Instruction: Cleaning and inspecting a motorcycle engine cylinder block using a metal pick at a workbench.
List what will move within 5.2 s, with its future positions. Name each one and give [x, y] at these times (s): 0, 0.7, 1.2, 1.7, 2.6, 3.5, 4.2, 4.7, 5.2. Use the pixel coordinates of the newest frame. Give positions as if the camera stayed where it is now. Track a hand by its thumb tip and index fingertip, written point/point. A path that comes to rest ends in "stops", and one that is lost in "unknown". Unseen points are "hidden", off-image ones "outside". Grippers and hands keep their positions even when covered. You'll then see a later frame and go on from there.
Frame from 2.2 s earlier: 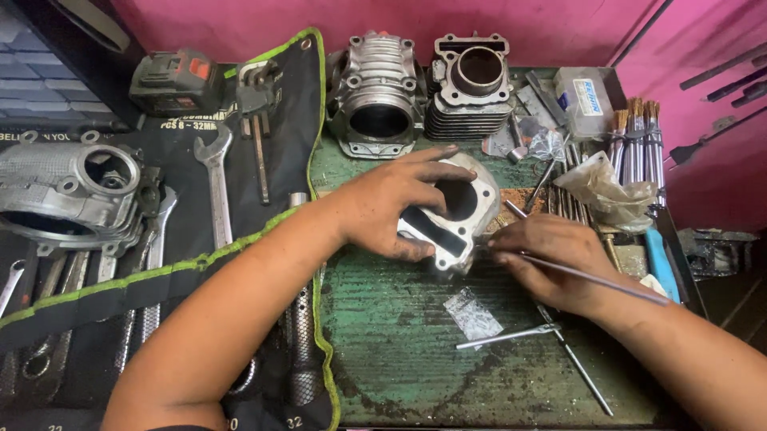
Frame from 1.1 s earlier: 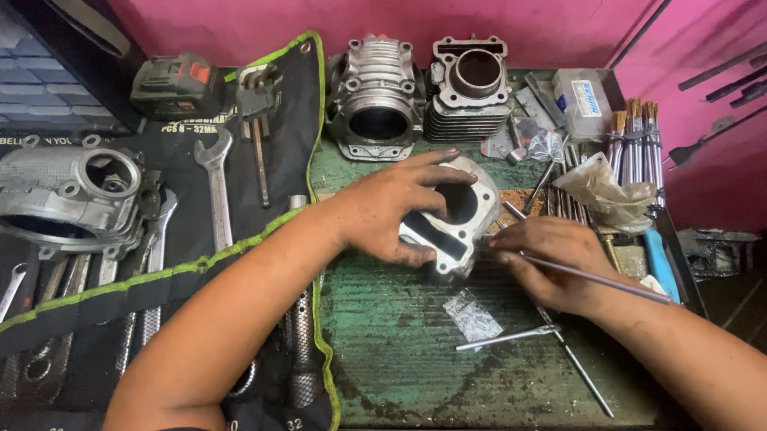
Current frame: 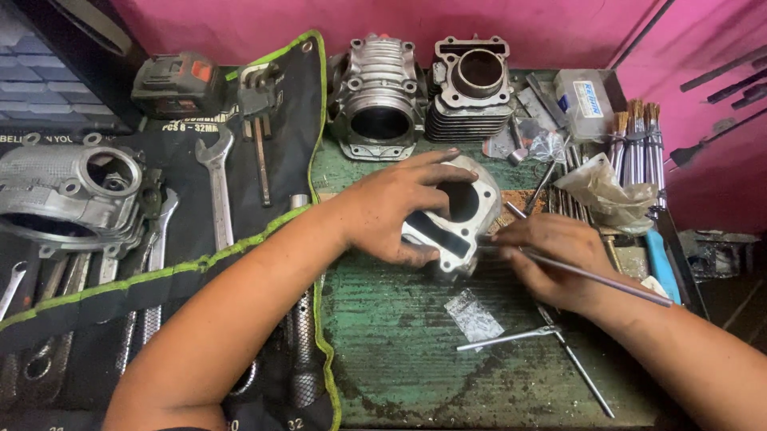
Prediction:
gray metal cylinder block: [455, 214] [454, 216] [455, 214] [455, 214] [456, 215] [468, 233] stops
long thin metal pick: [581, 274] [577, 281] [581, 268] [575, 283] [592, 276] [550, 322] [558, 327] [560, 321] [541, 323]
left hand: [435, 257]/[446, 224] [434, 258]/[442, 224] [434, 255]/[444, 221] [435, 256]/[442, 219] [434, 256]/[445, 218] [462, 284]/[493, 207] stops
right hand: [505, 252]/[496, 246] [495, 262]/[487, 254] [505, 245]/[498, 236] [498, 263]/[488, 258] [514, 249]/[505, 239] [472, 283]/[471, 269] [480, 283]/[475, 274] [473, 279]/[475, 265] [472, 277]/[467, 265]

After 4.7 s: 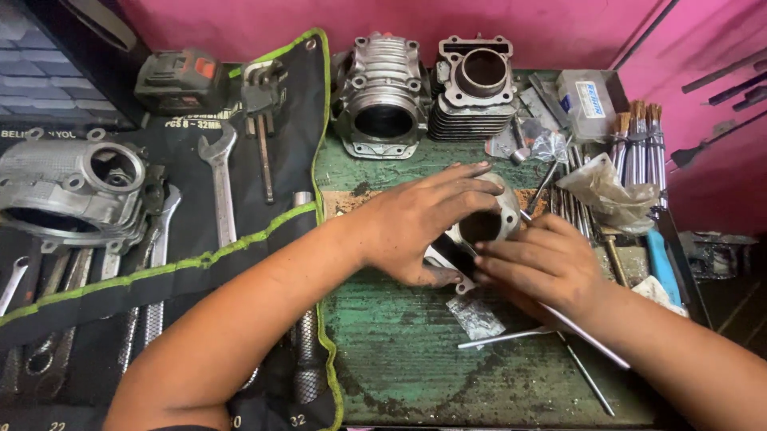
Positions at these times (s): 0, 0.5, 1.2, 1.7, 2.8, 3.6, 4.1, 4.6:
gray metal cylinder block: [473, 231] [474, 233] [472, 232] [471, 230] [472, 234] [466, 239] [457, 242] [475, 219]
long thin metal pick: [563, 320] [544, 321] [553, 334] [547, 317] [559, 276] [564, 255] [556, 277] [573, 244]
left hand: [464, 280]/[494, 207] [463, 281]/[496, 205] [461, 279]/[495, 205] [464, 276]/[494, 203] [462, 252]/[485, 168] [469, 233]/[476, 151] [456, 166]/[441, 171] [473, 245]/[451, 156]
right hand: [476, 277]/[479, 264] [476, 276]/[471, 264] [482, 288]/[479, 276] [482, 282]/[480, 264] [517, 240]/[524, 222] [522, 213]/[525, 190] [508, 232]/[502, 214] [532, 198]/[525, 179]

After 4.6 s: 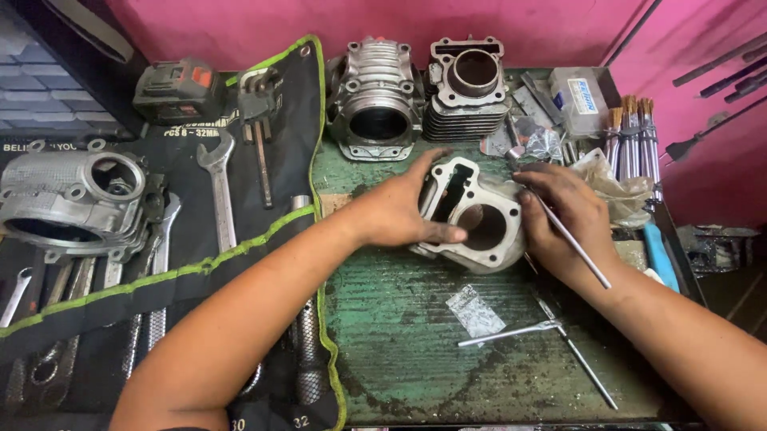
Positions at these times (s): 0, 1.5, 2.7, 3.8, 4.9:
gray metal cylinder block: [471, 215] [451, 211] stops
long thin metal pick: [568, 237] [571, 260] [561, 274] [565, 281] [566, 285]
left hand: [469, 241]/[445, 154] [458, 192]/[454, 149] [456, 196]/[461, 156] stops
right hand: [526, 193]/[519, 174] [515, 228]/[520, 216] [518, 234]/[506, 228] [519, 242]/[507, 234] [523, 243]/[510, 236]

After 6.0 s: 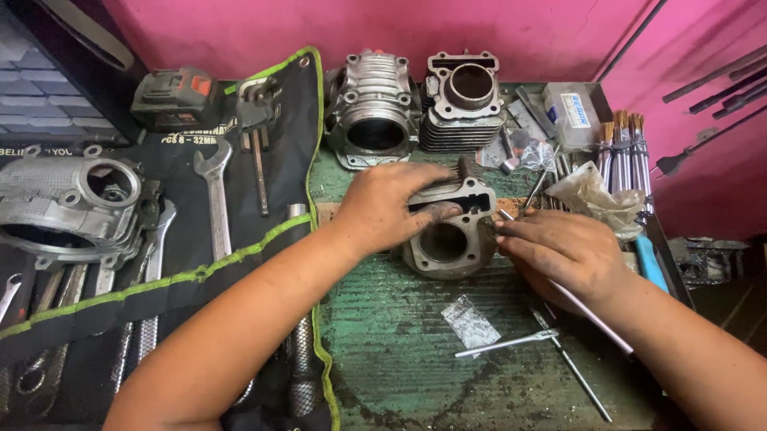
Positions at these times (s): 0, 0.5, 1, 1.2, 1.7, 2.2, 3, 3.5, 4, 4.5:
long thin metal pick: [566, 293] [568, 290] [565, 286] [563, 290] [569, 287] [570, 295] [566, 313] [566, 308] [569, 311] [567, 305]
left hand: [455, 209]/[452, 174] [439, 227]/[459, 177] [433, 215]/[455, 165] stops
right hand: [516, 255]/[506, 246] [517, 250]/[506, 246] [514, 249]/[501, 244] [507, 258]/[493, 256] [510, 255]/[501, 248] [508, 264]/[498, 262] [513, 267]/[498, 266] [506, 269]/[496, 268] [505, 273]/[495, 272] [504, 266]/[497, 265]

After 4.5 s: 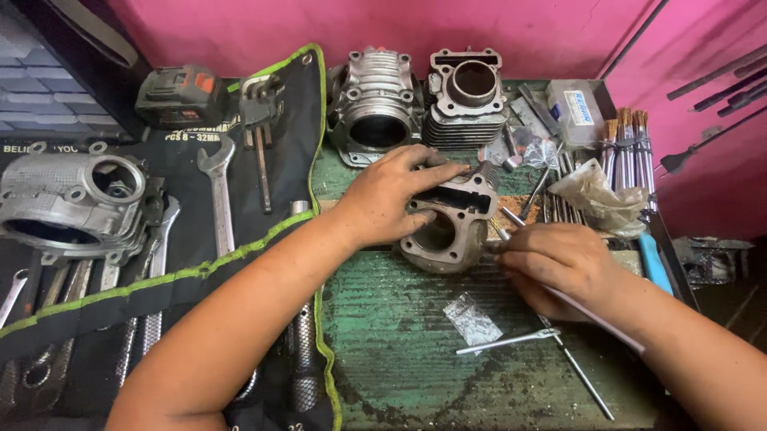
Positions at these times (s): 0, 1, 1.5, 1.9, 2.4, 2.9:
long thin metal pick: [569, 302] [574, 275] [576, 276] [576, 279] [569, 280] [568, 281]
right hand: [506, 263]/[499, 262] [508, 246]/[504, 237] [507, 256]/[505, 246] [508, 251]/[507, 240] [504, 249]/[501, 242] [503, 249]/[501, 242]

